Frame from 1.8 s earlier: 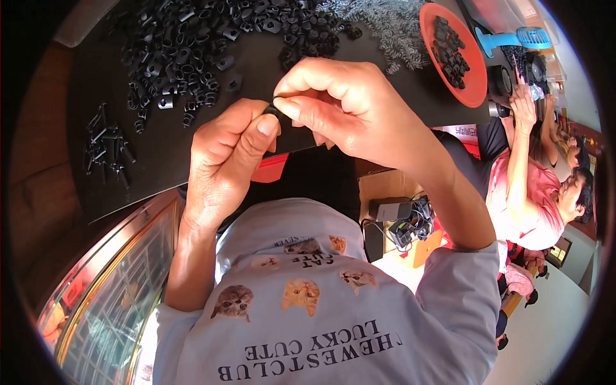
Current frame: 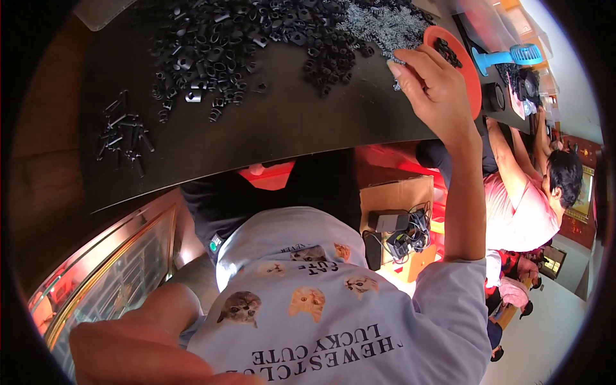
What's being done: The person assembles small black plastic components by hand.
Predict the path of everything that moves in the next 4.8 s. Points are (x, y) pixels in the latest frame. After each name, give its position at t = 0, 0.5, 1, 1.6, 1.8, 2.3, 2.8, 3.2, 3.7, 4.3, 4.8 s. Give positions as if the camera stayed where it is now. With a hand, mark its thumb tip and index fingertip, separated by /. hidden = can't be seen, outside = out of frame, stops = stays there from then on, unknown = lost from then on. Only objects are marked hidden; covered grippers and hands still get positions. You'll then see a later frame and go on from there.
small black plastic housing: hidden hidden hidden (271, 62) (266, 95) hidden hidden hidden (300, 116) (306, 124) (304, 120)
small metal spring: hidden hidden hidden hidden hidden hidden hidden (379, 48) (314, 94) (308, 119) (307, 121)
left hand: outside outside (250, 209)/(274, 194) (262, 145)/(292, 137) (248, 110)/(274, 107) (278, 100)/(283, 128) (299, 112)/(287, 133) (300, 115)/(289, 133) (294, 111)/(296, 125) (299, 118)/(304, 126) (297, 117)/(294, 135)
right hand: (394, 65)/(398, 56) (334, 59)/(331, 50) (276, 66)/(275, 62) (291, 68)/(291, 58) (275, 102)/(267, 77) (380, 74)/(382, 68) (380, 50)/(383, 45) (385, 58)/(378, 43) (335, 101)/(314, 91) (320, 115)/(305, 109) (308, 128)/(302, 111)

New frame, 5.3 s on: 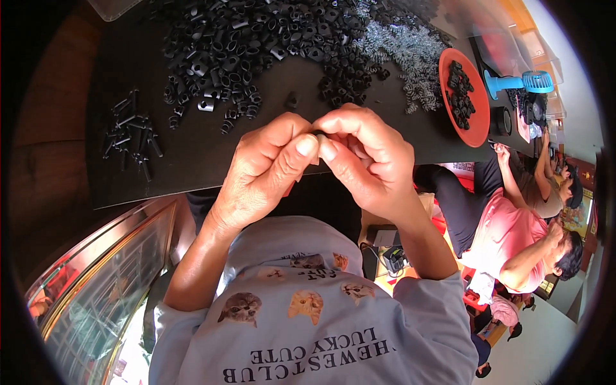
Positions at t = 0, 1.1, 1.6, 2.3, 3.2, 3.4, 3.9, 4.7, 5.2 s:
small black plastic insert: hidden hidden hidden (340, 119) (327, 134) (325, 134) (327, 139) (323, 137) (320, 136)
left hand: (311, 138)/(313, 152) (316, 146)/(309, 155) (295, 139)/(309, 145) (297, 140)/(308, 147) (307, 142)/(313, 152) (308, 141)/(315, 153) (321, 147)/(316, 159) stops
right hand: (324, 144)/(321, 131) (366, 79)/(359, 66) (349, 110)/(352, 100) (336, 125)/(348, 118) (338, 131)/(331, 126) (336, 130)/(333, 125) (341, 138)/(340, 138) (335, 138)/(333, 136) (332, 136)/(331, 135)

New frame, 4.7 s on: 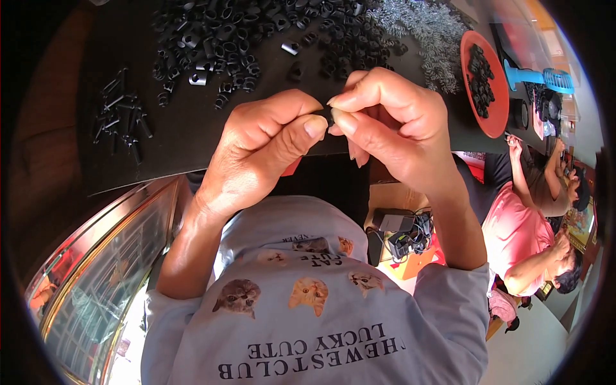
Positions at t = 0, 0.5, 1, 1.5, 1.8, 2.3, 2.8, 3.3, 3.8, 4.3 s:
small black plastic housing: (323, 115) (321, 112) (315, 100) (323, 103) (337, 107) hidden hidden hidden hidden hidden
small black plastic insert: (330, 115) (326, 113) (321, 100) (326, 104) (341, 108) hidden hidden hidden hidden hidden
small black plastic housing: hidden hidden hidden hidden hidden hidden hidden (298, 45) (332, 59) (325, 111)
left hand: (322, 123)/(321, 132) (321, 123)/(321, 131) (311, 106)/(322, 111) (308, 106)/(325, 110) (301, 94)/(320, 96) (301, 105)/(315, 115) (327, 132)/(323, 141) (334, 134)/(328, 142) (326, 118)/(326, 126) (340, 119)/(322, 122)
right hand: (344, 116)/(341, 113) (341, 114)/(339, 113) (335, 105)/(333, 100) (319, 130)/(332, 89) (332, 123)/(347, 94) (478, 85)/(490, 78) (361, 39)/(358, 25) (310, 46)/(310, 33) (339, 75)/(342, 60) (339, 123)/(339, 110)

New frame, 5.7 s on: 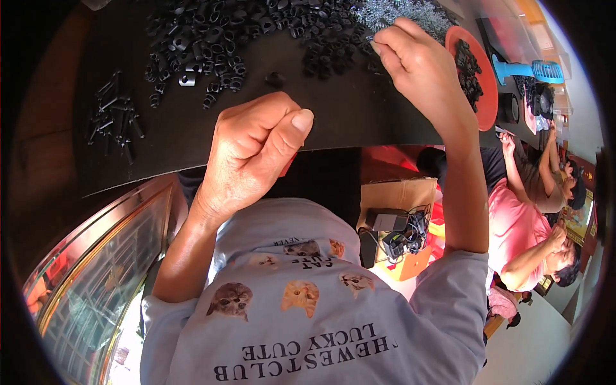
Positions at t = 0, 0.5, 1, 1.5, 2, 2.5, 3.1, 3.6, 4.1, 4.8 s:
small black plastic housing: hidden hidden hidden (311, 119) (308, 114) (306, 107) (305, 104) (311, 103) (316, 105) (311, 102)
small metal spring: hidden hidden hidden (379, 42) (370, 60) (345, 79) (309, 110) (328, 103) hidden hidden
left hand: (309, 114)/(290, 139) (310, 114)/(292, 137) (312, 115)/(293, 134) (301, 105)/(295, 133) (302, 101)/(299, 128) (295, 98)/(302, 119) (293, 96)/(301, 118) (301, 99)/(307, 114) (301, 108)/(316, 107) (298, 104)/(313, 102)
right hand: (384, 47)/(388, 45) (389, 52)/(389, 44) (381, 45)/(383, 42) (386, 46)/(389, 39) (365, 69)/(371, 60) (318, 112)/(323, 106) (320, 108)/(316, 98) (334, 98)/(339, 94) (322, 100)/(319, 101) (319, 97)/(312, 99)

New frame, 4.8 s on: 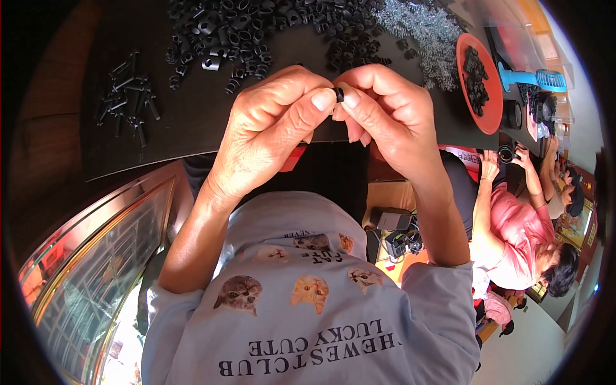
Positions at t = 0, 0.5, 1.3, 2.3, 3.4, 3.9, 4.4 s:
small black plastic housing: (338, 94) (327, 85) (326, 87) (334, 105) (336, 107) (334, 101) (331, 96)
small metal spring: hidden (331, 104) (373, 94) hidden hidden hidden hidden
small metal spring: hidden hidden hidden hidden hidden (403, 50) (357, 74)
left hand: (327, 95)/(337, 96) (320, 87)/(330, 92) (318, 84)/(326, 100) (329, 105)/(326, 116) (334, 109)/(327, 118) (330, 104)/(325, 112) (318, 96)/(326, 106)
right hand: (344, 91)/(336, 92) (338, 101)/(335, 99) (368, 74)/(382, 95) (406, 24)/(415, 31) (398, 40)/(416, 55) (410, 48)/(410, 42) (362, 65)/(365, 63)

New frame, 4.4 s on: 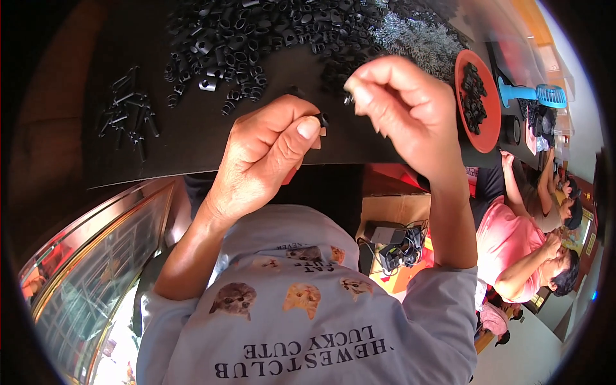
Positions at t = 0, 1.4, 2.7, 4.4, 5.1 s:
small black plastic housing: (322, 120) hidden (312, 112) (302, 121) (304, 121)
small metal spring: (348, 98) hidden (315, 113) hidden hidden
small black plastic insert: hidden hidden (360, 93) (326, 78) (332, 99)
left hand: (309, 122)/(318, 129) (309, 118)/(326, 129) (302, 109)/(311, 129) (292, 119)/(298, 134) (295, 122)/(301, 136)
right hand: (354, 89)/(357, 87) (309, 104)/(314, 101) (369, 97)/(370, 85) (341, 86)/(346, 83) (333, 111)/(343, 100)

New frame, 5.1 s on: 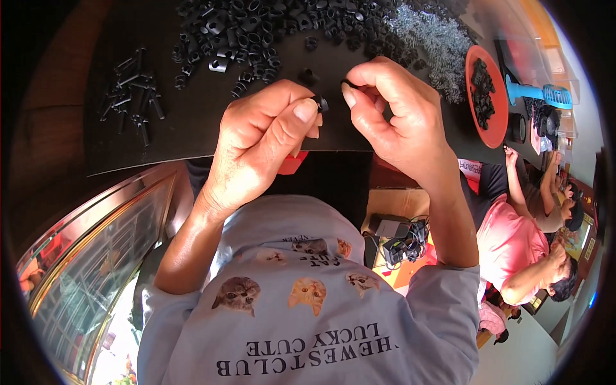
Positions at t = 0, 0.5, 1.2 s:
small black plastic insert: (348, 84) (331, 115) (349, 97)
right hand: (348, 96)/(359, 85) (337, 126)/(341, 114) (360, 94)/(346, 81)

